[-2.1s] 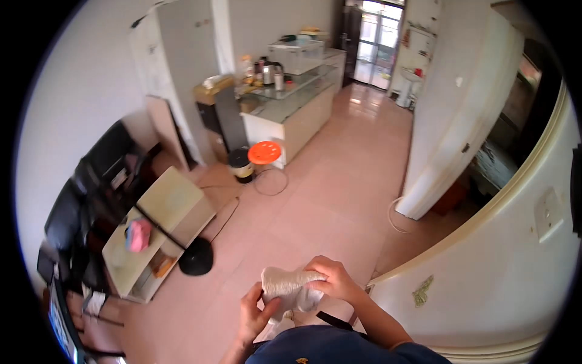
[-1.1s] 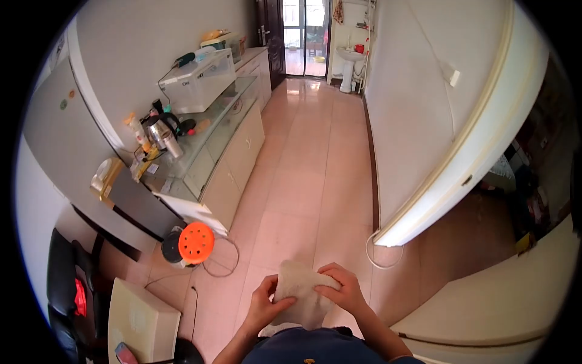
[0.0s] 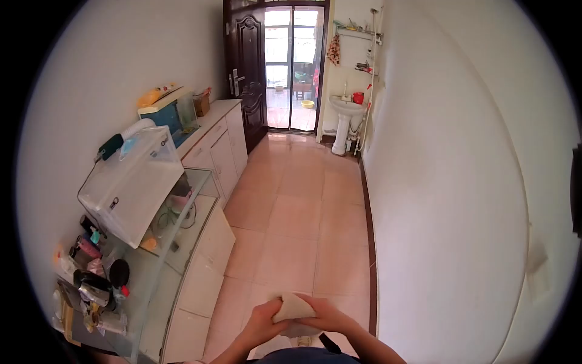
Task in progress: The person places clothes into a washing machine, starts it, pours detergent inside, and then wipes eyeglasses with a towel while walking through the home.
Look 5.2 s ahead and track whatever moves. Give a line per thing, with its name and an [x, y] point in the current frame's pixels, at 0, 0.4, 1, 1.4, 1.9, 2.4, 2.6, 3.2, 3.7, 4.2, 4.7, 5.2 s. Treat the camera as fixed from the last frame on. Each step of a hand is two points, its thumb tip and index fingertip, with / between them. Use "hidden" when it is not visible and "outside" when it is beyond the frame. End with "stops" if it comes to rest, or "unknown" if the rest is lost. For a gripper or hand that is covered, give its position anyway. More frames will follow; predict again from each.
beige textured towel: [294, 309] [294, 225] [296, 148] [293, 115] [288, 103] [288, 91] [286, 86] [289, 76] [289, 74] [302, 68] [294, 68] [281, 65]
left mesh door curtain panel: [278, 69] [278, 69] [278, 69] [278, 69] [278, 69] [278, 69] [278, 69] [278, 69] [279, 59] [272, 55] hidden hidden
right mesh door curtain panel: [306, 70] [306, 70] [306, 70] [306, 70] [306, 70] [306, 70] [306, 70] [306, 70] [306, 70] [318, 66] hidden hidden
left hand: [291, 321]/[290, 307] [297, 236]/[298, 228] [289, 149]/[292, 148] [289, 113]/[288, 113] [283, 99]/[284, 100] [285, 88]/[285, 89] [283, 84]/[283, 84] [280, 72]/[280, 71] [293, 63]/[294, 62] [278, 54]/[275, 52] [273, 61]/[272, 60] [280, 66]/[280, 66]
right hand: [298, 322]/[291, 296] [302, 231]/[297, 214] [311, 147]/[312, 138] [297, 117]/[294, 111] [299, 104]/[295, 106] [291, 94]/[292, 94] [289, 88]/[289, 88] [292, 75]/[292, 76] [291, 73]/[291, 73] [304, 68]/[305, 68] [296, 67]/[296, 68] [282, 65]/[282, 65]

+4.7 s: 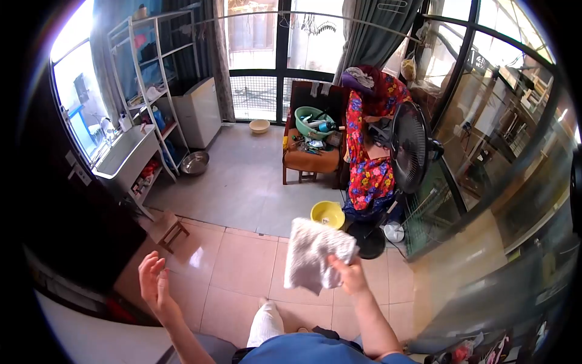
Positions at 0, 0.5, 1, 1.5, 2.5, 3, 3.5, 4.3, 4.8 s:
beige textured towel: [316, 255] [238, 197] [211, 163] [197, 140] [188, 107] [188, 97] [185, 96] [188, 95] [187, 91]
white cloth: hidden [152, 92] [152, 92] [152, 92] [152, 92] [152, 92] [152, 92] [152, 93] [165, 96]
left hand: [162, 272]/[155, 257] [230, 204]/[232, 195] [206, 169]/[206, 162] [196, 137]/[194, 133] [182, 105]/[182, 105] [183, 93]/[182, 93] [163, 92]/[160, 90] [151, 91]/[148, 90] [163, 93]/[161, 92]
right hand: [330, 258]/[329, 250] [244, 196]/[243, 188] [222, 160]/[223, 148] [202, 138]/[196, 132] [189, 103]/[189, 104] [191, 98]/[190, 101] [185, 92]/[187, 92] [188, 92]/[190, 91] [189, 87]/[189, 88]

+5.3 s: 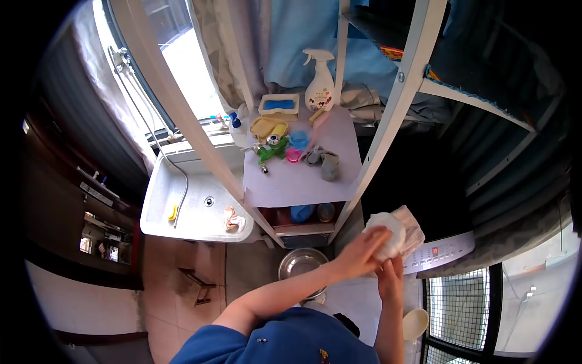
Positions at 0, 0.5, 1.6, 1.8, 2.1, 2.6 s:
beige textured towel: [409, 231] [387, 241] stops
white cloth: [387, 234] [405, 217] stops
green faucet with metal handle: [271, 151] [271, 151] [272, 140] [286, 128] [311, 163] [348, 220]
left hand: [380, 261]/[389, 233] [299, 209]/[299, 196] [237, 225]/[241, 221] [242, 226]/[246, 221] [264, 195]/[268, 183] [279, 147]/[281, 139]
right hand: [391, 259]/[391, 243] [427, 235]/[443, 227] [263, 154]/[271, 151] [292, 142]/[289, 142] [328, 190]/[318, 179] [365, 250]/[352, 238]

